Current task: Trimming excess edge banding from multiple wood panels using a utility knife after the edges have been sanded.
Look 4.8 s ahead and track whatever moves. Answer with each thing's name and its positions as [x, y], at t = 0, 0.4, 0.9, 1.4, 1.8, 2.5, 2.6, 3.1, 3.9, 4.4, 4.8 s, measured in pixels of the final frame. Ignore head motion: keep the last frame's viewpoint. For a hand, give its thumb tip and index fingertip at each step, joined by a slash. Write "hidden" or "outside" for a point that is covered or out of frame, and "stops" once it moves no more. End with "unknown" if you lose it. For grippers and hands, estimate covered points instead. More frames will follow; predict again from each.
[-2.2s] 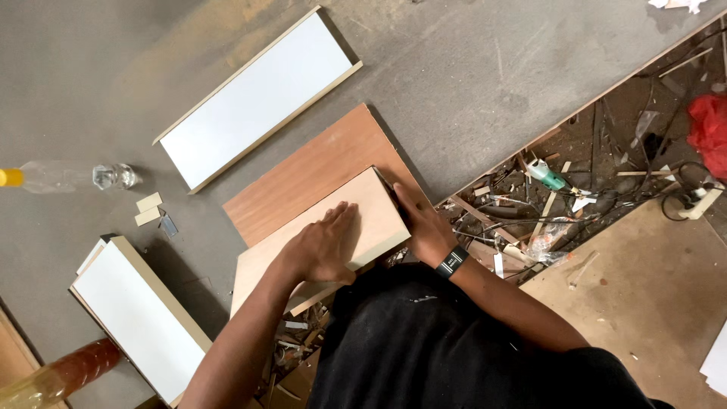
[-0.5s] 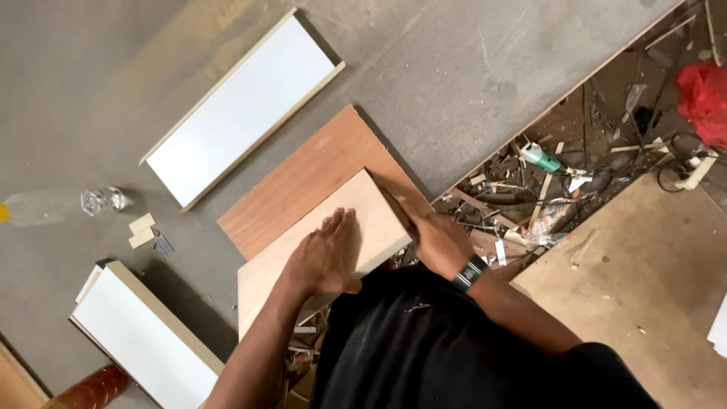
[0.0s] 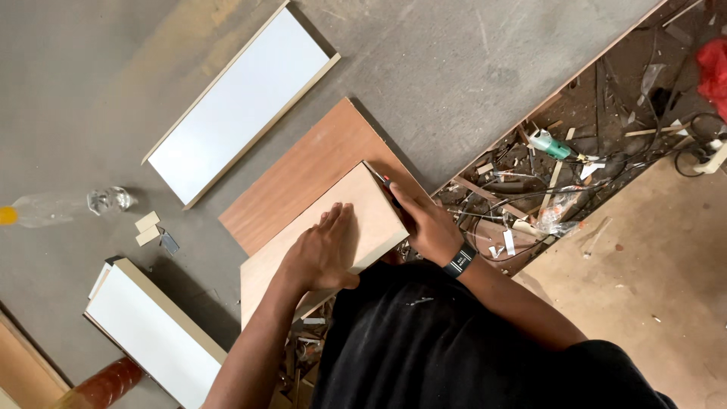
plywood panel with one white face: [321, 243] [320, 242] [319, 243] [318, 245] [316, 243] [310, 247] [310, 248] [316, 259] [305, 302] [296, 319] [295, 312]
red and black utility knife: [394, 197] [390, 198] [402, 210] [388, 194] [387, 194] [425, 209] [453, 155] [442, 112] stops
left hand: [364, 284]/[345, 207] [367, 282]/[346, 206] [366, 285]/[344, 205] [368, 285]/[345, 206] [363, 284]/[345, 207] [357, 284]/[342, 207] [358, 286]/[343, 204] [370, 290]/[348, 221] [298, 273]/[281, 286] [292, 286]/[273, 304] [288, 286]/[270, 302]
right hand: [403, 215]/[388, 183] [402, 227]/[385, 184] [420, 227]/[402, 201] [396, 228]/[385, 185] [396, 234]/[383, 183] [435, 226]/[420, 193] [456, 177]/[464, 173] [367, 222]/[382, 220] [339, 221]/[325, 196] [332, 222]/[320, 221] [420, 161]/[404, 150]

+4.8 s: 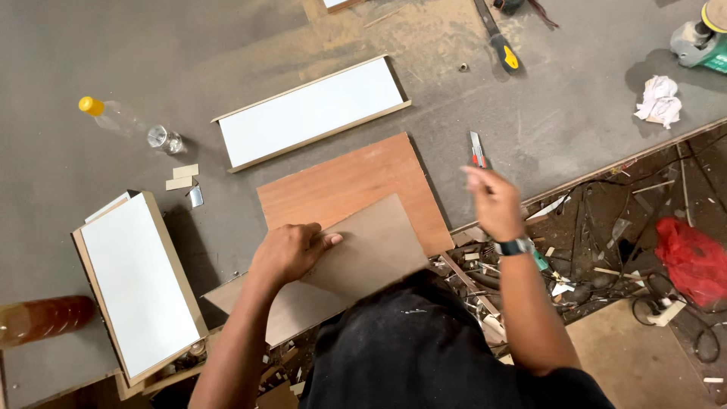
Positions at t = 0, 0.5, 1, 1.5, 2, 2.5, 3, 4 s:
plywood panel with one white face: [329, 268] [311, 178] [327, 163] [325, 207] [328, 214] [336, 207] [340, 203] [339, 199]
red and black utility knife: [479, 161] [479, 161] [479, 161] [479, 161] [479, 161] [479, 161] [483, 162] [437, 211]
left hand: [336, 241]/[309, 254] [258, 169]/[246, 201] [289, 214]/[309, 207] [322, 227]/[278, 192] [326, 211]/[315, 175] [349, 218]/[327, 171] [353, 217]/[335, 159] [359, 220]/[336, 160]
right hand: [472, 181]/[463, 170] [553, 242]/[565, 218] [387, 181]/[415, 175] [328, 187]/[344, 164] [351, 178]/[348, 131] [413, 219]/[429, 177] [469, 184]/[495, 159] [439, 232]/[434, 221]

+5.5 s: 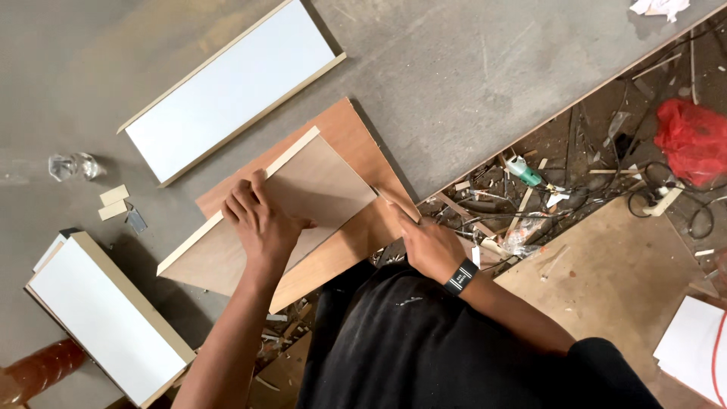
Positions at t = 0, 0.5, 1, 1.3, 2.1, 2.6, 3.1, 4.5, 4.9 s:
plywood panel with one white face: [281, 216] [282, 213] [281, 213] [280, 218] [282, 220] [280, 227] [277, 245] [243, 340] [275, 299]
red and black utility knife: [400, 209] [397, 208] [403, 217] [415, 226] [401, 217] [447, 186] [458, 148] stops
left hand: [315, 227]/[261, 175] [313, 224]/[261, 172] [310, 223]/[261, 174] [313, 228]/[263, 178] [314, 228]/[265, 179] [306, 224]/[255, 183] [286, 242]/[244, 237] [190, 359]/[149, 352] [251, 252]/[254, 242]
right hand: [403, 235]/[394, 213] [401, 234]/[387, 208] [406, 241]/[392, 218] [413, 244]/[403, 223] [406, 241]/[393, 221] [442, 199]/[452, 187] [386, 209]/[387, 173] [513, 269]/[520, 244] [360, 343]/[334, 340]

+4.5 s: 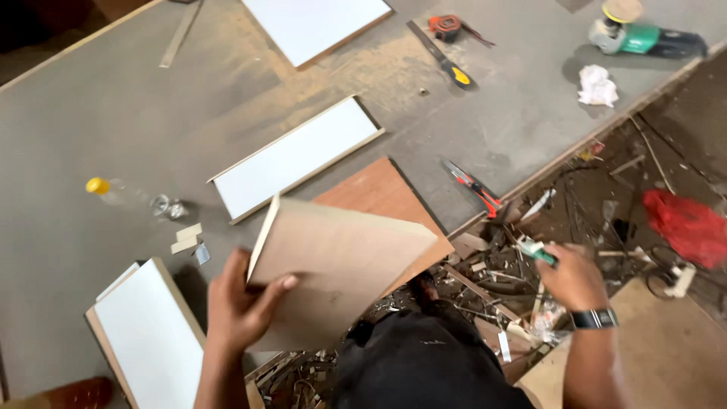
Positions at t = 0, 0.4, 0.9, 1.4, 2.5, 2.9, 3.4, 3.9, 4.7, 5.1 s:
plywood panel with one white face: [329, 273] [344, 268] [348, 272] [307, 269] [332, 227] [332, 225] [333, 220] stops
red and black utility knife: [474, 189] [474, 189] [474, 189] [474, 189] [410, 196] [409, 195] [410, 202] [422, 193] [411, 202] [410, 207]
left hand: [292, 278]/[259, 277] [333, 220]/[330, 222] [333, 230]/[337, 228] [332, 255]/[315, 241] [380, 198]/[358, 188] [379, 197]/[360, 186] [382, 188]/[361, 185] stops
right hand: [536, 258]/[537, 241] [420, 286]/[401, 274] [383, 251]/[377, 256] [363, 220]/[340, 177] [418, 216]/[400, 194] [413, 212]/[394, 194] [418, 218]/[395, 199] [429, 207]/[412, 198] [418, 215]/[398, 196] [420, 221]/[399, 203]

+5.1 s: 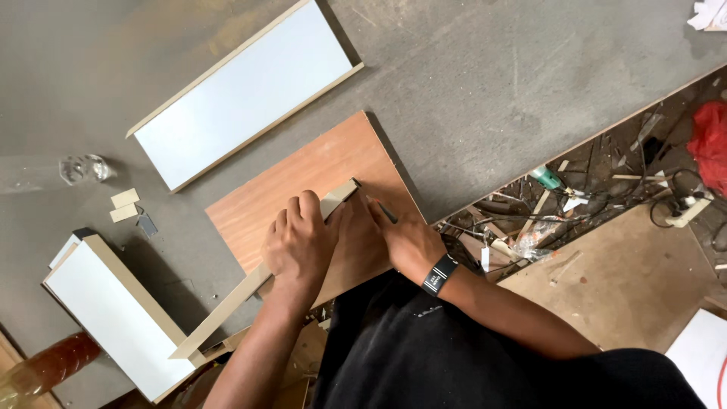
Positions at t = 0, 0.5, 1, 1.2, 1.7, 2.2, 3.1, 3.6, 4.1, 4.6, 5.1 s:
plywood panel with one white face: [270, 264] [269, 262] [267, 260] [268, 280] [293, 321] [300, 319] [310, 262] [329, 261] [221, 306] [128, 345] [116, 341]
red and black utility knife: [386, 211] [420, 204] [485, 148] stops
left hand: [342, 205]/[311, 217] [338, 216]/[307, 209] [287, 281]/[246, 293] [276, 320]/[232, 338] [288, 378]/[258, 390] [290, 391]/[254, 399] [276, 296]/[258, 277] [254, 276]/[253, 266] outside outside outside
right hand: [395, 235]/[372, 204] [425, 230]/[418, 188] [398, 196]/[408, 173] [360, 205]/[360, 216] [381, 267]/[396, 285] [415, 279]/[411, 288] [413, 320]/[402, 272] [378, 283]/[362, 270] [212, 304]/[210, 287] [194, 320]/[190, 322] [290, 195]/[294, 191]

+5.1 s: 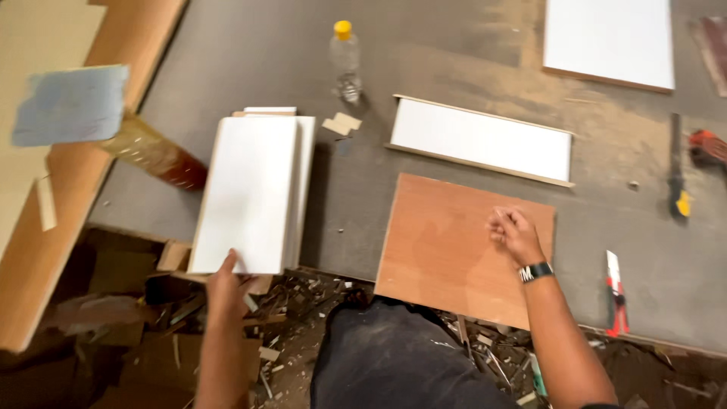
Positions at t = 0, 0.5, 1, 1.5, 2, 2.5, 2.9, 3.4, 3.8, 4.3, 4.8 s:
red and black utility knife: [616, 294] [616, 294] [616, 294] [616, 294] [616, 294] [616, 294] [622, 286] [571, 277] [578, 271] [573, 274] [576, 281]
long narrow white panel with edge banding: [482, 140] [476, 140] [473, 142] [450, 222] [432, 241] [429, 240] [430, 241] [436, 236] [450, 236] stops
left hand: [230, 248]/[234, 263] [343, 219]/[313, 216] [412, 121]/[394, 124] [384, 206]/[363, 183] [357, 256]/[344, 246] [543, 267]/[559, 242] [529, 263]/[540, 244] [542, 257]/[557, 230] [556, 257]/[567, 234] stops
right hand: [499, 211]/[494, 212] [553, 160]/[579, 160] [546, 164]/[557, 163] [552, 251]/[564, 248] [546, 265]/[551, 254] [560, 266]/[555, 250] [616, 300]/[634, 294] [576, 294]/[572, 278] [580, 284]/[578, 263] [576, 292]/[571, 256] [580, 300]/[572, 266]

